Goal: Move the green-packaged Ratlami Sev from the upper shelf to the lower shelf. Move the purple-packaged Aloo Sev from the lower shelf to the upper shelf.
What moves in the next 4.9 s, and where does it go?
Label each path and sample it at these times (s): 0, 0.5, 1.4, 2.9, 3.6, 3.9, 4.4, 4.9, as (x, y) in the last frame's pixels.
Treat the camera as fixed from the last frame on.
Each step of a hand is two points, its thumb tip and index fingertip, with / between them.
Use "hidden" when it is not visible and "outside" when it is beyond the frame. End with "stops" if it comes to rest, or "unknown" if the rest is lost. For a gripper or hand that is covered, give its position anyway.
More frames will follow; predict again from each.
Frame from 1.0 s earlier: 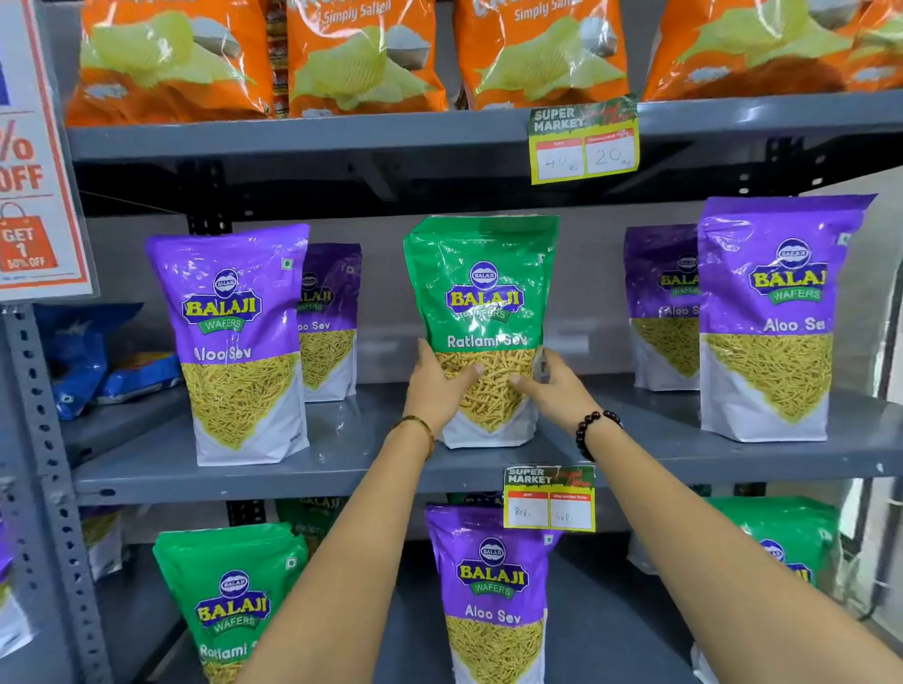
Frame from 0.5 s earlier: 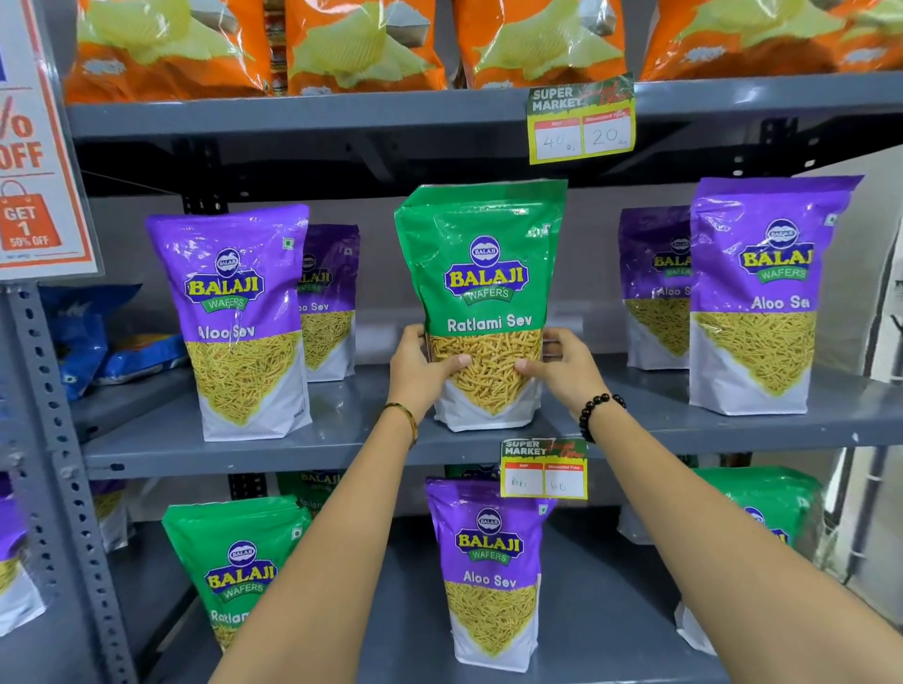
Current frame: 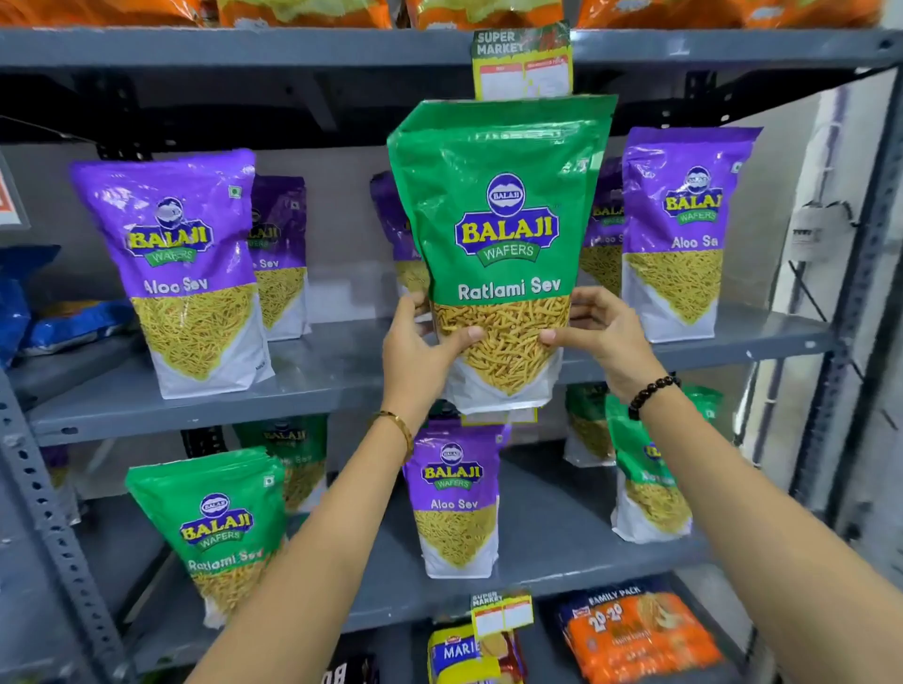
green Balaji Ratlami Sev pouch: (502, 257) (576, 419) (561, 468) (555, 480) stops
purple Balaji Aloo Sev pouch: (456, 498) (456, 498) (456, 498) (439, 496) (411, 519) (394, 429) (417, 242) (440, 267)
left hand: (483, 329)/(439, 296) (562, 485)/(519, 447) (547, 524)/(519, 498) (434, 557)/(414, 538) (403, 587)/(380, 554) (386, 510)/(357, 472) (400, 299)/(385, 284) (429, 342)/(410, 320)
right hand: (541, 339)/(560, 305) (614, 489)/(626, 454) (591, 516)/(590, 492) (457, 550)/(468, 519) (444, 568)/(451, 524) (434, 487)/(440, 439) (459, 290)/(462, 254) (477, 310)/(496, 297)

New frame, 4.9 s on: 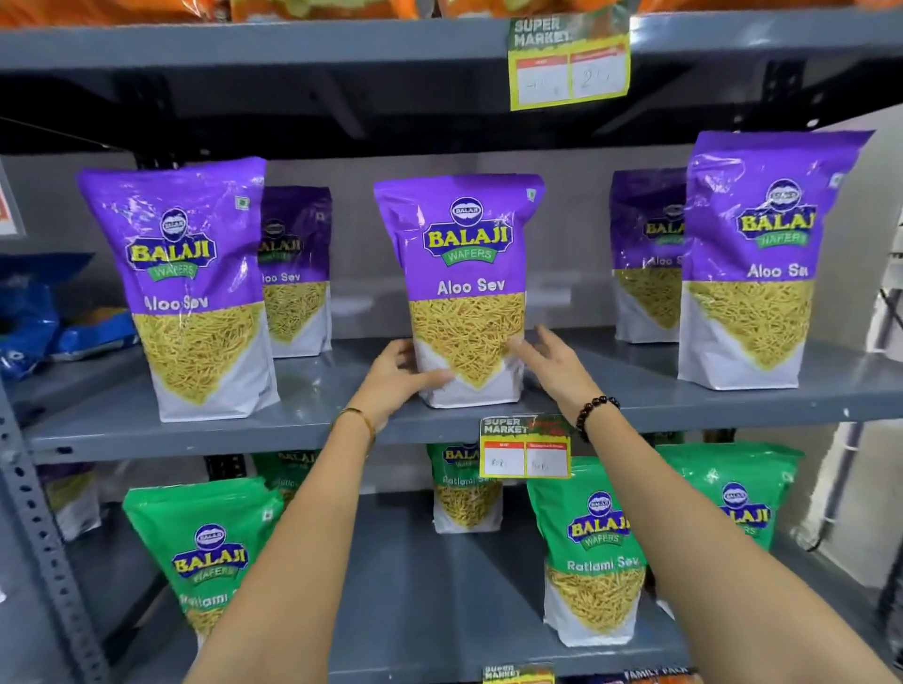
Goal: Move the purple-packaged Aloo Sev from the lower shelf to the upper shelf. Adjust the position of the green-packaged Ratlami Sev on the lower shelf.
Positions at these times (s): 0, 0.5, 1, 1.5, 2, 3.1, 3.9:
purple Balaji Aloo Sev pouch: (466, 290) (469, 288) (470, 288) (471, 289) (472, 288) (475, 361) (475, 361)
left hand: (448, 375)/(429, 348) (458, 390)/(436, 356) (460, 389)/(442, 354) (460, 390)/(442, 356) (461, 392)/(443, 358) (487, 515)/(444, 471) (558, 615)/(536, 577)
right hand: (504, 342)/(530, 325) (493, 387)/(500, 351) (496, 387)/(501, 354) (498, 388)/(504, 354) (499, 389)/(505, 355) (582, 470)/(593, 435) (600, 599)/(618, 560)

